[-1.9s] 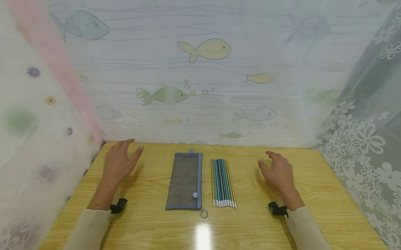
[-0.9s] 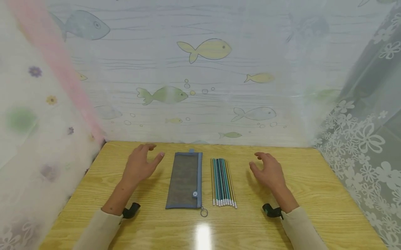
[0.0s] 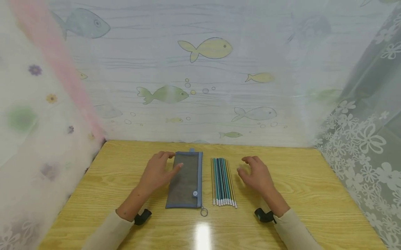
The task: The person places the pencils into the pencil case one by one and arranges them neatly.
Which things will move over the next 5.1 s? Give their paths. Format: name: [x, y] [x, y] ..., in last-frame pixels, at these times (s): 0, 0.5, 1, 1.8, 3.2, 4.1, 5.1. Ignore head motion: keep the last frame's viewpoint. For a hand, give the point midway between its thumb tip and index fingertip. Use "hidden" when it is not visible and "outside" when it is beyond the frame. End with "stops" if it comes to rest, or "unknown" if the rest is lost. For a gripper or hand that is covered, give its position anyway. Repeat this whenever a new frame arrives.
yellow pencil: [231, 183] [231, 183] [231, 183] [232, 183] [232, 183] [218, 180] [205, 176]
left hand: [176, 160] [186, 161] [196, 162] [200, 164] [197, 163] stops
right hand: [238, 164] [233, 170] [230, 171] [233, 172] [229, 173] [220, 169] [204, 166]

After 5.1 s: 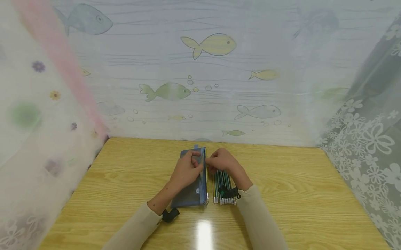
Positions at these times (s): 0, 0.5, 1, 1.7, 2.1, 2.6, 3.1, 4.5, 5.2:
yellow pencil: [231, 181] [231, 181] [231, 181] [231, 181] [231, 181] [230, 181] [235, 181] [232, 178] [219, 176]
right hand: [206, 165] [203, 164] [203, 164] [220, 165] [227, 170] [229, 173] [232, 174] [230, 170] [217, 166]

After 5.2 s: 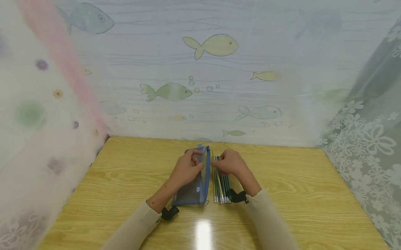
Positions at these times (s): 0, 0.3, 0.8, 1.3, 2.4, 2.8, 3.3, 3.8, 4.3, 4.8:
blue mesh zipper pencil case: [194, 176] [194, 176] [194, 177] [199, 189] stops
yellow pencil: [217, 176] [212, 176] [209, 176] [210, 188] hidden hidden hidden hidden hidden hidden
left hand: [200, 158] [200, 158] [200, 159] [204, 168] stops
right hand: [215, 167] [211, 165] [207, 166] [208, 175] [217, 171] [227, 172] [232, 178] stops

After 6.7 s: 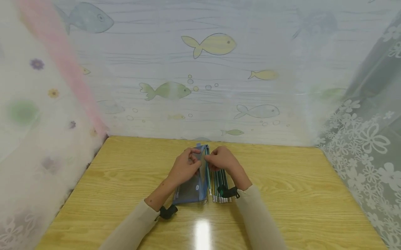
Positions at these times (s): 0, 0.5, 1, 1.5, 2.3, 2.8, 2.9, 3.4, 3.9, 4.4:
right hand: [206, 162] [203, 161] [201, 161] [202, 161] [214, 162] [223, 165] [223, 167] [226, 172] stops

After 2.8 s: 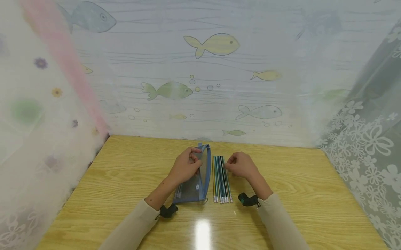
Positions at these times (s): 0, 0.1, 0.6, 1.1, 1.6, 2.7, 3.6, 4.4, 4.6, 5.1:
teal pencil: [227, 179] [227, 179] [228, 179] [232, 180] [234, 180] [225, 177] [211, 174] [207, 172] stops
right hand: [225, 166] [225, 167] [228, 173] [228, 172] [229, 172] [222, 170] [208, 164] [205, 161] stops

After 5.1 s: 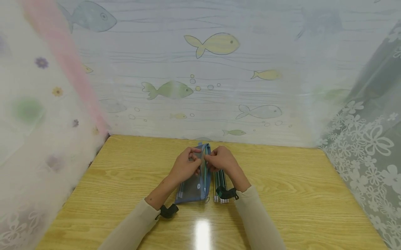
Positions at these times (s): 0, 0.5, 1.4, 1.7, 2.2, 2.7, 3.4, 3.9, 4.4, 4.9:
black pencil: [225, 179] [225, 179] [225, 179] [225, 179] [226, 179] [230, 180] [230, 180] [225, 177] [221, 174] [212, 172]
right hand: [205, 161] [204, 163] [221, 165] [224, 169] [226, 172] [229, 172] [228, 172] [223, 169] [219, 168] [210, 163]

